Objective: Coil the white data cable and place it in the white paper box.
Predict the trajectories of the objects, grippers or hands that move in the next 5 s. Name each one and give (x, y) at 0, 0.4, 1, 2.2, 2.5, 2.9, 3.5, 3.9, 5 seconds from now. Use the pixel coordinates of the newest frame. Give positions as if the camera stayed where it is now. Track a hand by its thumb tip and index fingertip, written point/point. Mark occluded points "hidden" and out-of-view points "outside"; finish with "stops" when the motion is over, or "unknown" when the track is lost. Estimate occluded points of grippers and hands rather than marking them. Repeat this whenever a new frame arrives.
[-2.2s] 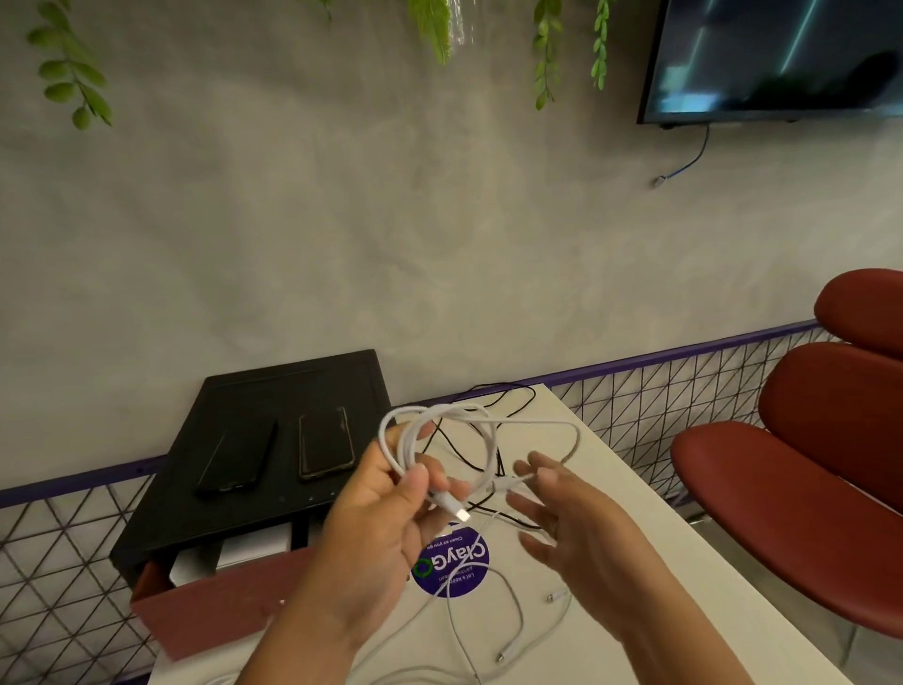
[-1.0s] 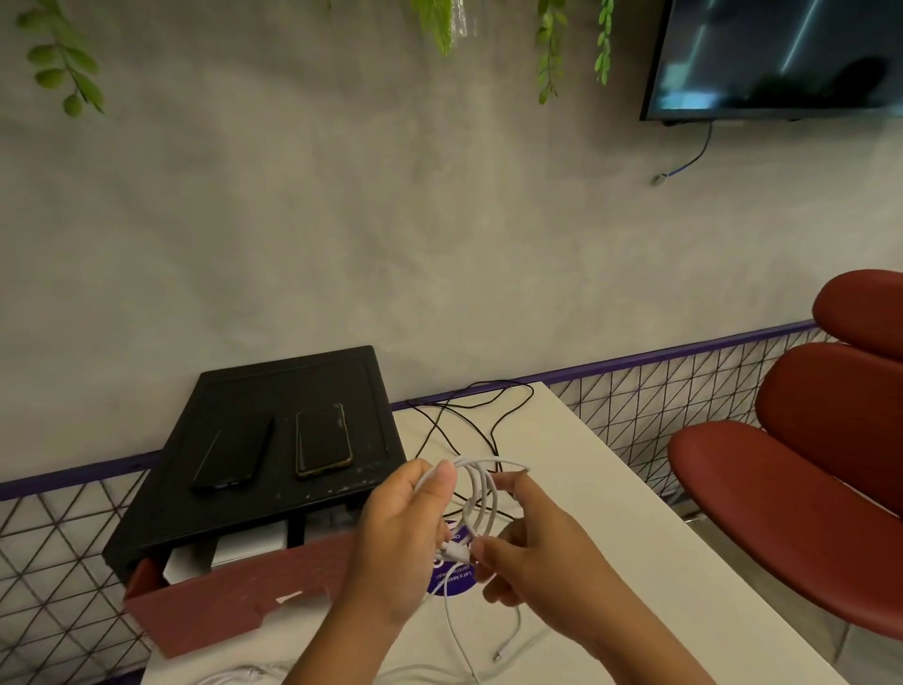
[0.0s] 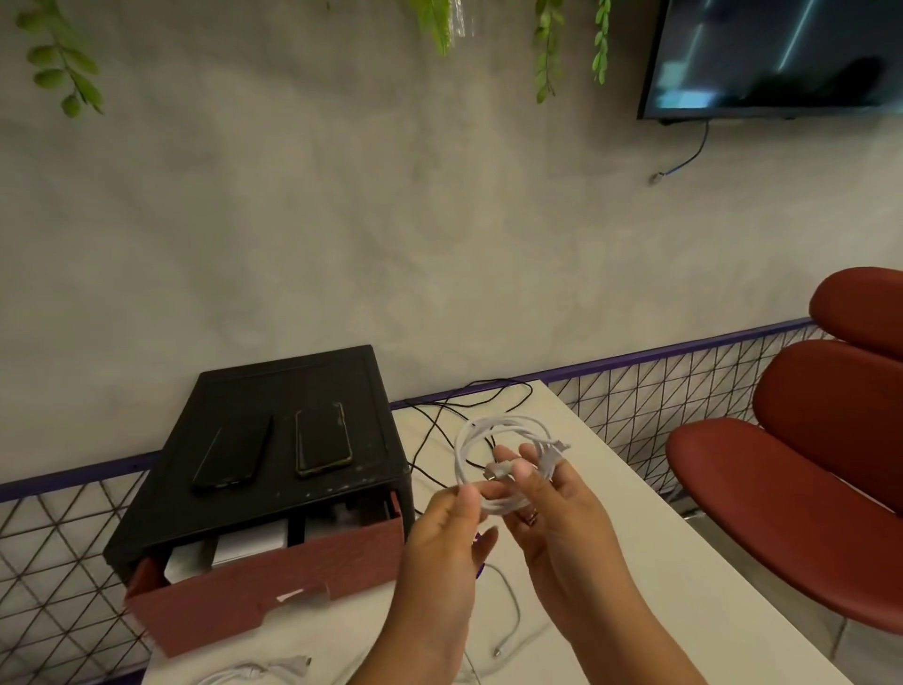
white data cable: (501, 460) (503, 492) (453, 489) outside stops
red plastic drawer: (268, 582) (268, 582) (268, 582) (268, 582) (268, 582) (268, 582) (268, 569) (253, 677) outside
white paper box: (251, 541) (251, 541) (251, 541) (251, 541) (251, 541) (251, 541) (251, 541) (251, 541) (247, 648)
left hand: (466, 476)/(505, 481) (500, 548)/(504, 512) (404, 452)/(426, 489) (357, 674)/(364, 661) (297, 645)/(295, 629) (240, 551)/(241, 513) (225, 542)/(242, 516) (226, 528)/(241, 510) (289, 626)/(238, 561)
right hand: (510, 467)/(505, 447) (496, 506)/(505, 491) (472, 539)/(475, 490) outside (527, 646)/(545, 608) (349, 565)/(368, 572) (287, 539)/(285, 566) (271, 648)/(255, 668) (452, 633)/(476, 601)

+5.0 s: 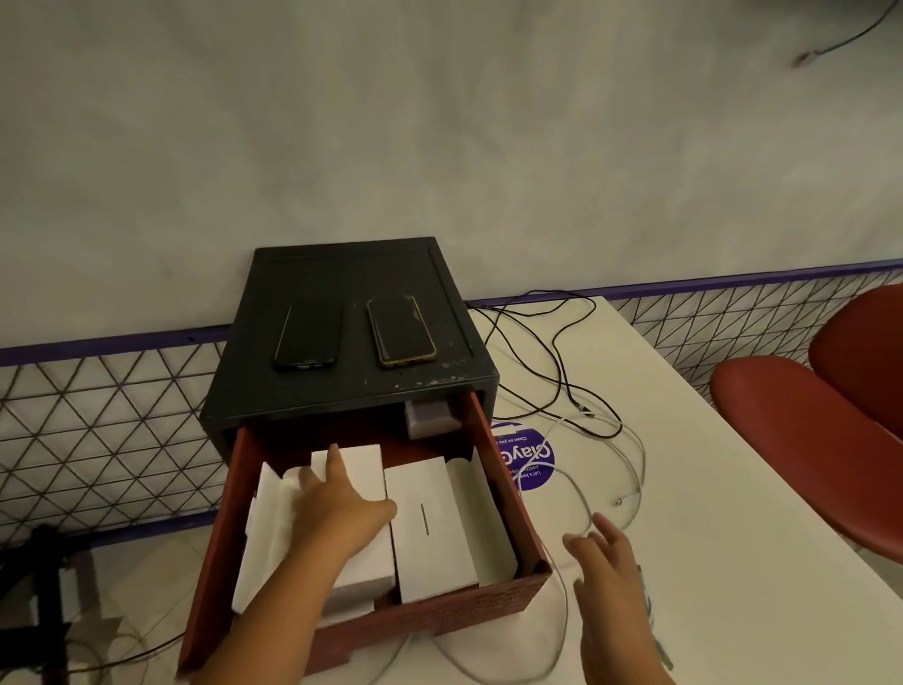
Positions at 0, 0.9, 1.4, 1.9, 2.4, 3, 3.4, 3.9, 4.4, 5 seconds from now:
white data cable: (649, 610) (649, 610) (649, 610) (623, 623) (662, 636) (722, 431) (644, 487) (653, 503) (656, 471) (706, 497)
white paper box: (346, 520) (575, 521) (645, 493) (591, 478) (582, 467) (639, 471) (648, 478) (661, 494) (625, 486) (690, 525)
left hand: (385, 506)/(329, 442) (552, 489)/(588, 473) (580, 546)/(535, 400) (520, 519)/(512, 396) (510, 516)/(497, 392) (559, 510)/(557, 391) (564, 517)/(559, 395) (566, 526)/(561, 406) (521, 531)/(499, 398) (547, 534)/(550, 455)
right hand: (563, 533)/(582, 506) (647, 495)/(606, 455) (768, 494)/(666, 466) (611, 582)/(577, 574) (634, 588)/(625, 581) (757, 410)/(759, 404) (658, 486)/(640, 483) (649, 475)/(615, 483) (712, 455)/(682, 439) (766, 543)/(710, 499)

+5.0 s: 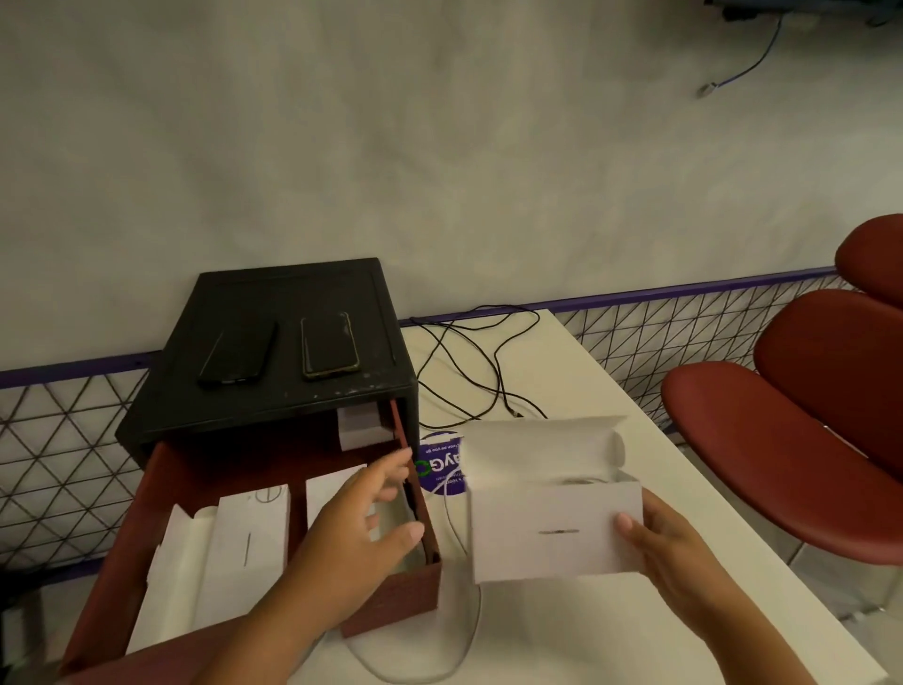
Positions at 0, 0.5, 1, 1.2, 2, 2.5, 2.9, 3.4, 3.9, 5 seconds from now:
white data cable: (476, 607) (476, 607) (476, 607) (476, 607) (476, 607) (476, 607) (467, 591) (442, 568) (458, 375) (544, 254)
white data cable: hidden hidden (305, 646) (305, 646) (305, 646) (305, 646) (317, 536) (329, 347) (362, 481) (358, 444)
red plastic drawer: (317, 624) (270, 628) (266, 575) (272, 551) (265, 455) (259, 443) stops
white paper box: (550, 506) (574, 602) (566, 600) (564, 600) (536, 564) stops
left hand: (421, 521)/(418, 446) (363, 589)/(381, 590) (346, 536)/(364, 542) (344, 518)/(359, 530) (331, 459)/(348, 424) (374, 586)/(376, 551) (319, 545)/(339, 540) (323, 379)/(341, 371) (360, 498)/(383, 485) (428, 521)/(425, 560)
right hand: (614, 518)/(592, 486) (626, 588)/(608, 590) (626, 597)/(617, 591) (628, 596)/(623, 584) (430, 677)/outside (438, 630)/(432, 607) (454, 664)/(461, 645) (469, 595)/(445, 573) (500, 356)/(485, 360) (627, 171)/(620, 184)

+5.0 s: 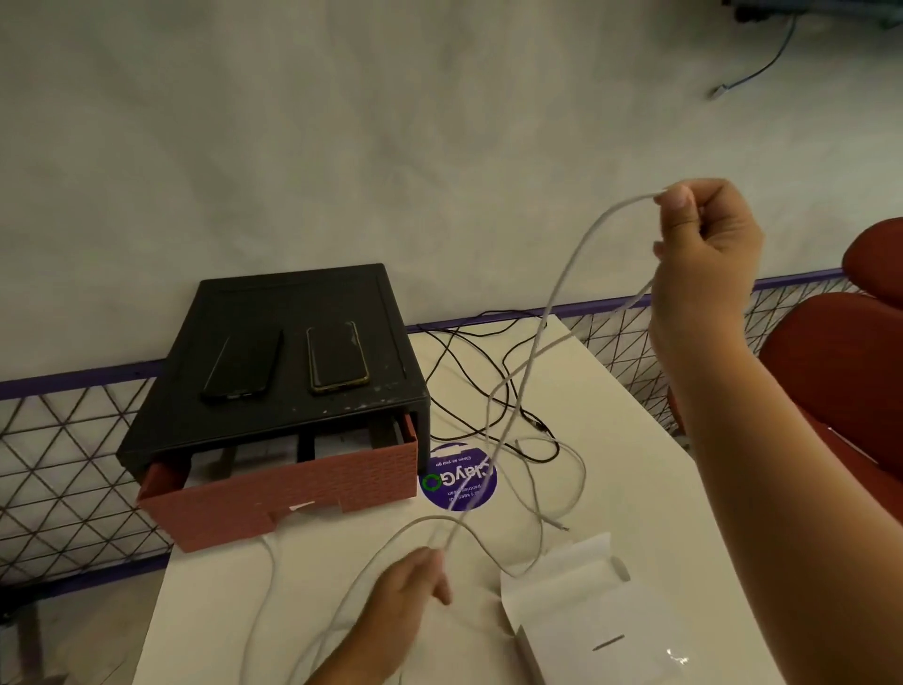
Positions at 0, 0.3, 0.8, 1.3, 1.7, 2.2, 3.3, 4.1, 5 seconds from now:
white data cable: (571, 268) (460, 355) (391, 399) (409, 334) (424, 399) (539, 399) (554, 427) (543, 408) (406, 384)
left hand: (450, 550)/(446, 589) (280, 451)/(301, 480) (264, 405)/(276, 394) (351, 344)/(371, 366) (392, 310)/(418, 277) (507, 385)/(525, 398) (473, 442)/(484, 430) (478, 424)/(517, 411) (354, 362)/(382, 309)
right hand: (669, 184)/(662, 198) (627, 266)/(620, 279) (536, 457)/(539, 432) (435, 384)/(426, 408) (398, 477)/(406, 496) (489, 412)/(507, 434) (537, 369)/(542, 388) (547, 357)/(540, 377) (451, 496)/(453, 519)

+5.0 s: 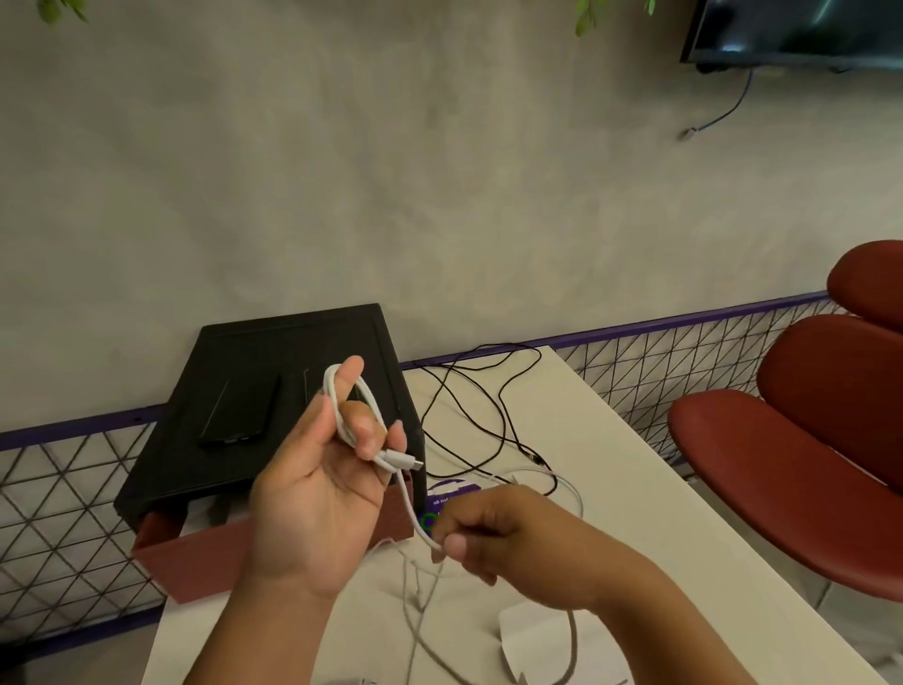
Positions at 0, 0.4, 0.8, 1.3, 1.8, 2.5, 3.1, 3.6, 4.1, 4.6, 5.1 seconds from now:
white data cable: (374, 438) (411, 433) (440, 464) (421, 439) (390, 411) (422, 462) (375, 457) (367, 449) (431, 464) (448, 466) (484, 473)
left hand: (337, 412)/(366, 358) (449, 445)/(458, 399) (460, 470)/(462, 453) (393, 432)/(420, 433) (322, 382)/(365, 375) (443, 485)/(460, 469) (352, 412)/(388, 434) (342, 413)/(387, 430) (396, 429)/(424, 458) (417, 434)/(438, 465) (441, 451)/(430, 509)
right hand: (438, 537)/(438, 561) (442, 530)/(425, 521) (484, 410)/(493, 414) (484, 403)/(459, 403) (449, 443)/(419, 421) (450, 473)/(464, 485) (509, 427)/(493, 426) (483, 484)/(488, 490) (527, 433)/(513, 441) (522, 445)/(508, 453) (449, 486)/(447, 472)

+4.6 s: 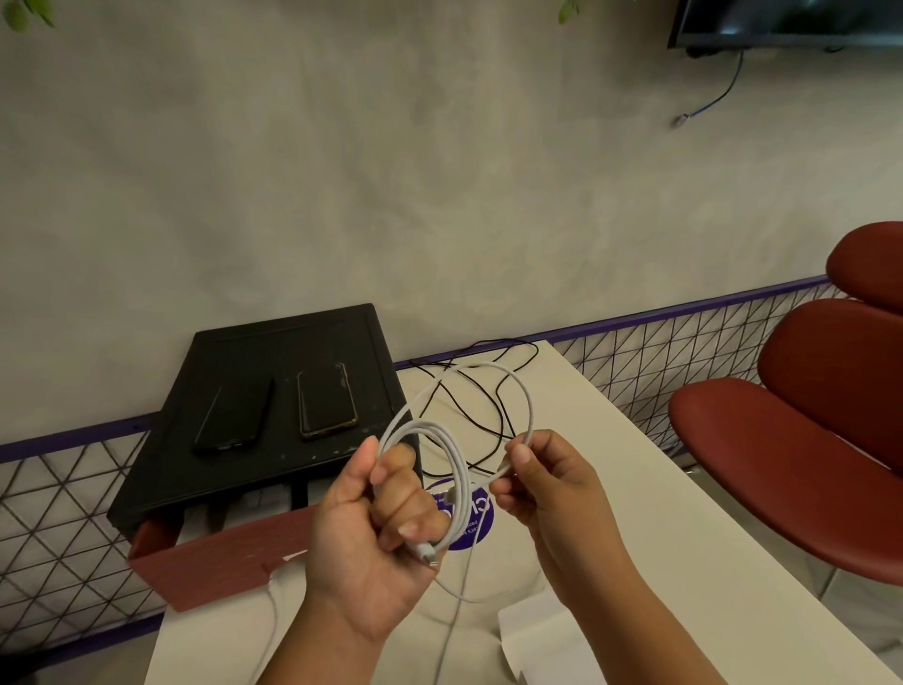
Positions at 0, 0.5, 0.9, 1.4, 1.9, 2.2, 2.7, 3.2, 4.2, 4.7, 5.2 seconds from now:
white data cable: (435, 469) (470, 476) (439, 484) (391, 441) (455, 473) (456, 467) (453, 522) (414, 485) (527, 513) (572, 527) (586, 532)
left hand: (402, 438)/(421, 469) (425, 455)/(415, 514) (409, 449)/(396, 500) (356, 419)/(375, 463) (427, 497)/(448, 477) (446, 496)/(452, 487) (478, 500)/(464, 531) (381, 433)/(391, 476) (502, 540)/(507, 505) (550, 556)/(555, 528) (576, 561)/(572, 518)
right hand: (511, 445)/(497, 454) (434, 490)/(434, 475) (452, 550)/(452, 518) (573, 495)/(557, 496) (537, 458)/(540, 404) (493, 485)/(477, 438) (454, 535)/(443, 519) (449, 512)/(482, 433) (559, 474)/(531, 474) (623, 484)/(574, 491) (596, 513)/(640, 463)

